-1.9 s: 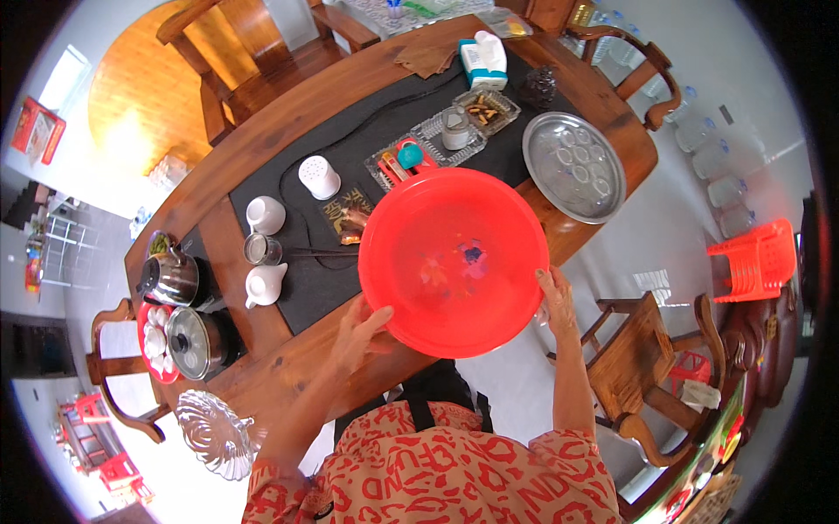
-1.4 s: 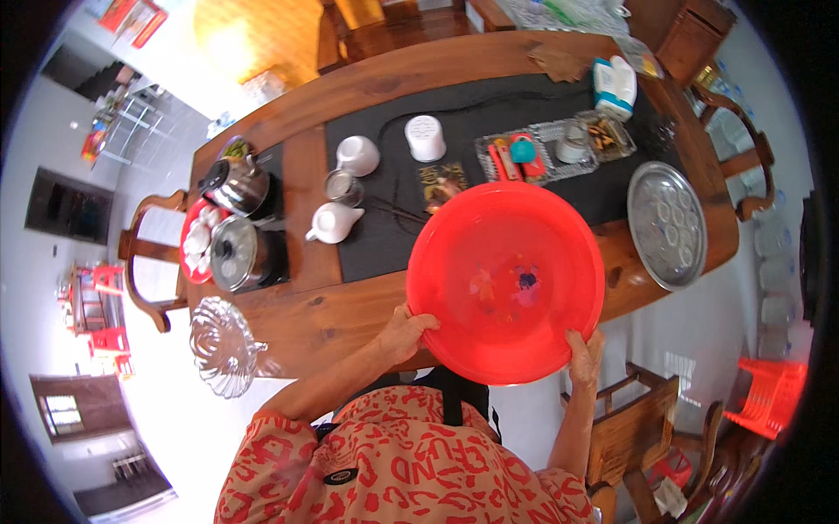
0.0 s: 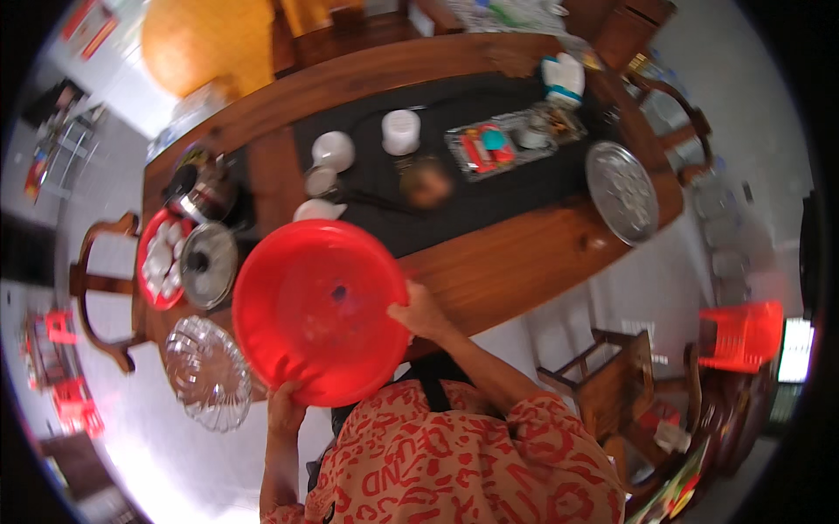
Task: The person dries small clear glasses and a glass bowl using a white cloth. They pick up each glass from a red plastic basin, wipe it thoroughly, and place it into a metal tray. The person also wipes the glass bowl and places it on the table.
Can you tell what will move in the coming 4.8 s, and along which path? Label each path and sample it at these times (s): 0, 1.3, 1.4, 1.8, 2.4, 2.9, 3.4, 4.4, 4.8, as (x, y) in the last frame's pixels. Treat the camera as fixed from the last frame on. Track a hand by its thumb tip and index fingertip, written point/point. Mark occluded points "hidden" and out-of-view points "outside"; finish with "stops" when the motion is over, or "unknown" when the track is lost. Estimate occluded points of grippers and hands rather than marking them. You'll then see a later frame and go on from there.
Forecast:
round metal tray: (621, 193) (624, 199) (617, 203) (546, 240) (468, 262) stops
white cloth: hidden (580, 242) (574, 251) (523, 316) (482, 343) (554, 313) (487, 311) (487, 306) (455, 305)
pair of small clear glasses: hidden (610, 202) (605, 206) (531, 232) (445, 266) (446, 264) (444, 267) (402, 274) (310, 297)
small clear glass: hidden hidden hidden (549, 256) (481, 275) stops
small clear glass: hidden hidden hidden (572, 264) (512, 272) (507, 278) stops
small clear glass: hidden hidden hidden (547, 229) (467, 250) (465, 258) stops
small clear glass: hidden hidden hidden (567, 240) (495, 248) stops
small clear glass: hidden hidden hidden (545, 202) (451, 223) (446, 237) stops
small clear glass: hidden hidden hidden (564, 215) (480, 224) stops
left hand: (300, 384)/(292, 356) (294, 381)/(284, 351) (295, 383)/(282, 350) (294, 376)/(285, 352) (293, 368)/(289, 352) (315, 372)/(305, 359) (451, 301)/(454, 261) (413, 300)/(392, 270) (308, 303)/(291, 294)
right hand: (391, 305)/(387, 289) (604, 233)/(599, 233) (598, 242)/(593, 244) (545, 296)/(533, 289) (492, 315)/(482, 303) (559, 305)/(551, 292) (488, 311)/(491, 297) (485, 305)/(488, 292) (450, 310)/(452, 295)

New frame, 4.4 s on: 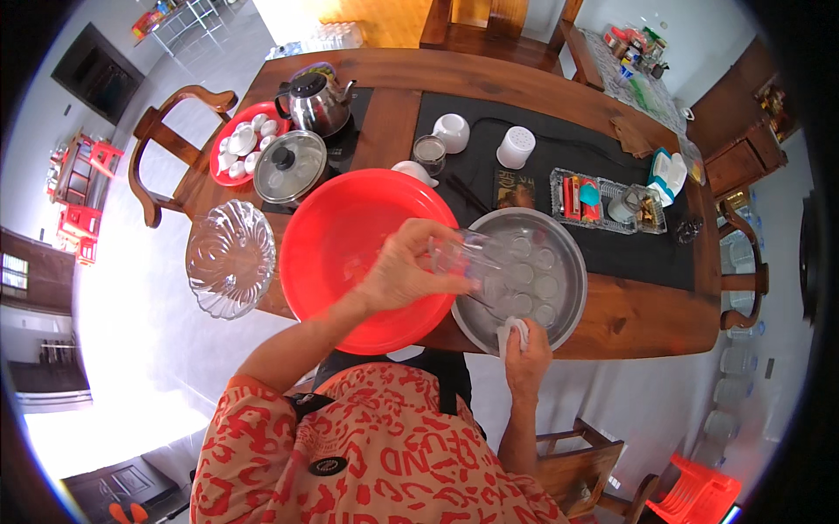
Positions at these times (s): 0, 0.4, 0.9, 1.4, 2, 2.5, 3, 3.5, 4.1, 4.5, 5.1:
white cloth: (511, 334) (485, 318) (480, 306) (379, 284) (381, 299) stops
pair of small clear glasses: (465, 259) (366, 243) (355, 249) stops
small clear glass: (520, 304) (520, 304) (520, 304) (520, 304) (515, 306) (513, 301) (442, 282) (369, 228) (377, 223) stops
small clear glass: (544, 314) (544, 314) (544, 314) (544, 314) (544, 314) (538, 314) (536, 318) (405, 241) (405, 250) (408, 254) (413, 260)
left hand: (464, 286)/(460, 250) (361, 246)/(350, 232) (363, 272)/(348, 241) (341, 276)/(331, 253) (495, 323)/(513, 295) (509, 321)/(519, 291) (459, 301)/(446, 259) (374, 245)/(351, 231) (380, 244)/(360, 223) (407, 249)/(399, 222) (504, 307)/(514, 274)
right hand: (513, 330)/(522, 319) (482, 318)/(491, 305) (476, 311)/(485, 292) (379, 305)/(382, 280) (514, 328)/(544, 301) (526, 329)/(547, 299) (523, 333)/(557, 303) (404, 258)/(424, 238) (393, 262)/(410, 234) (482, 289)/(500, 265) (526, 301)/(551, 275)

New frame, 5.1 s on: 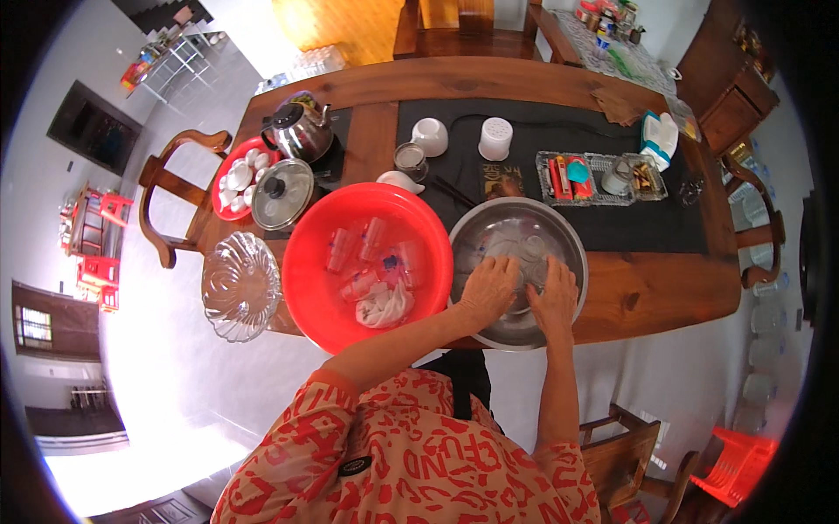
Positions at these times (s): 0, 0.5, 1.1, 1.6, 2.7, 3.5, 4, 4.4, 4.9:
small clear glass: (505, 269) (368, 264) (322, 264) (334, 268) hidden hidden hidden hidden hidden
small clear glass: (535, 272) (536, 283) (385, 243) (392, 255) hidden hidden hidden hidden hidden
small clear glass: (498, 245) (498, 245) (498, 245) (498, 245) (499, 251) (340, 240) (340, 237) (350, 243) hidden
small clear glass: (535, 246) (535, 246) (535, 246) (535, 246) (534, 254) (415, 225) (369, 216) stops
left hand: (507, 298)/(511, 263) (397, 287)/(375, 244) (335, 283)/(316, 252) (346, 283)/(326, 260) (496, 273)/(495, 229) (360, 256)/(329, 217) (356, 252)/(327, 220) (367, 261)/(337, 222) (353, 279)/(326, 242)
right hand: (529, 289)/(550, 259) (537, 301)/(571, 260) (385, 254)/(391, 221) (383, 250)/(396, 225) (526, 265)/(539, 237) (433, 244)/(446, 215) (373, 232)/(383, 205) (379, 235)/(388, 206) (501, 246)/(517, 222)

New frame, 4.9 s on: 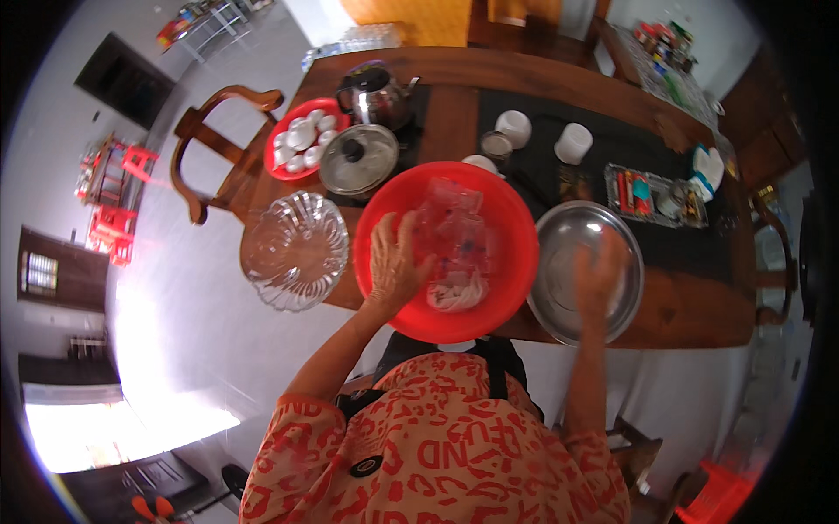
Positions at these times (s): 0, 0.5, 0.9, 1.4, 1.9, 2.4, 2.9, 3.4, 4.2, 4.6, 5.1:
round metal tray: (586, 272) (582, 269) (624, 271) (623, 279) stops
white cloth: (456, 291) (456, 291) (456, 291) (456, 291) (456, 291) (452, 292) (478, 296) (464, 292) (412, 229) (417, 232) (425, 247)
small clear glass: hidden hidden hidden hidden hidden hidden (418, 256) (418, 258) (420, 263) (418, 265) (424, 274)
left hand: (428, 257)/(411, 215) (408, 304)/(405, 283) (410, 299)/(408, 285) (424, 303)/(420, 291) (392, 272)/(390, 259) (407, 269)/(398, 235) (440, 271)/(420, 233) (428, 256)/(417, 242) (377, 234)/(431, 217) (382, 236)/(430, 231) (401, 242)/(438, 237)
right hand: (580, 247)/(598, 226) (599, 314)/(596, 324) (633, 325)/(635, 328) (622, 329)/(624, 330) (643, 338)/(643, 343) (451, 310)/(445, 294) (473, 303)/(474, 289) (476, 299)/(463, 284) (419, 242)/(411, 220) (423, 240)/(413, 222) (427, 259)/(418, 237)

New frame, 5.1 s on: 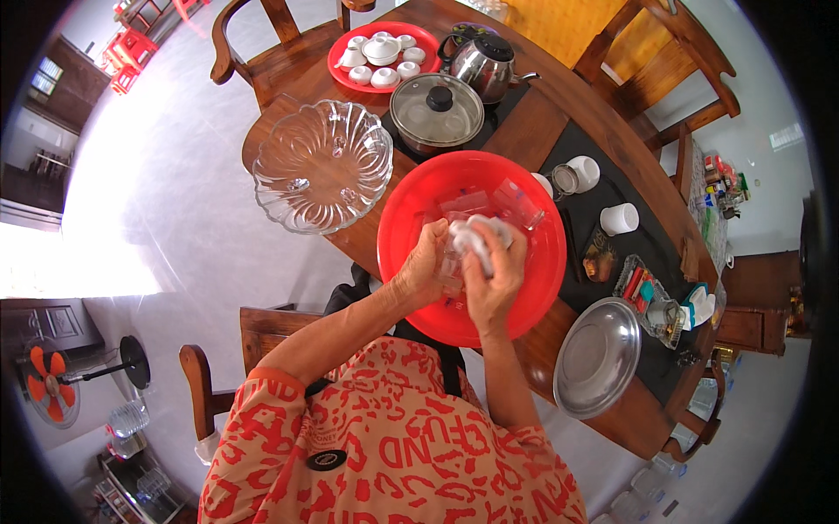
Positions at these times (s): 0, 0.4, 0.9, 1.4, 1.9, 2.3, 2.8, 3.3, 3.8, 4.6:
white cloth: (477, 241) (470, 248) (499, 234) (498, 243) (486, 269) (482, 263) (469, 244) (454, 256) (458, 231) (465, 234)
small clear glass: (451, 262) (450, 252) (465, 255) (470, 265) (464, 266) (463, 266) (437, 223) (433, 225) (439, 246) hidden
left hand: (442, 216)/(477, 232) (439, 206)/(478, 221) (479, 286)/(479, 246) (476, 292)/(475, 249) (468, 295)/(469, 252) (463, 289)/(470, 247) (446, 240)/(436, 225) (429, 211)/(445, 219) (445, 207)/(475, 223) (473, 286)/(482, 248)
right hand: (467, 252)/(475, 227) (463, 271)/(468, 240) (503, 251)/(497, 226) (495, 266)/(484, 247) (493, 286)/(479, 274) (486, 283)/(475, 269) (466, 249)/(469, 242) (454, 269)/(452, 257) (446, 249)/(453, 228) (468, 255)/(454, 238)

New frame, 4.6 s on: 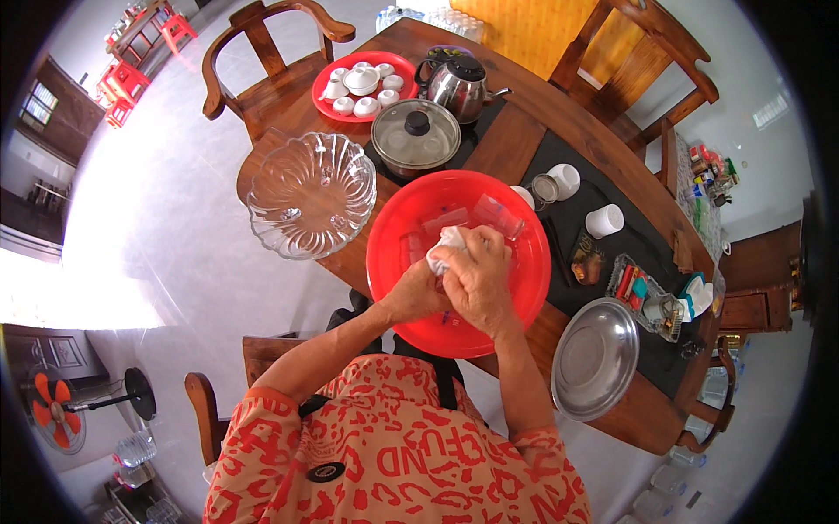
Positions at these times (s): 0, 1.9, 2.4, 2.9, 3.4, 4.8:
white cloth: (447, 249) (469, 268) (495, 256) (465, 243) (458, 258) (461, 259)
small clear glass: hidden (446, 256) (453, 250) (452, 276) (446, 280) (439, 225)
left hand: (461, 298)/(467, 262) (443, 238)/(436, 239) (454, 264)/(452, 249) (451, 290)/(459, 287) (447, 297)/(458, 287) (423, 230)/(430, 227)
right hand: (452, 269)/(437, 253) (458, 282)/(472, 261) (478, 273)/(496, 247) (460, 254)/(459, 233) (455, 286)/(453, 255) (462, 275)/(460, 248)

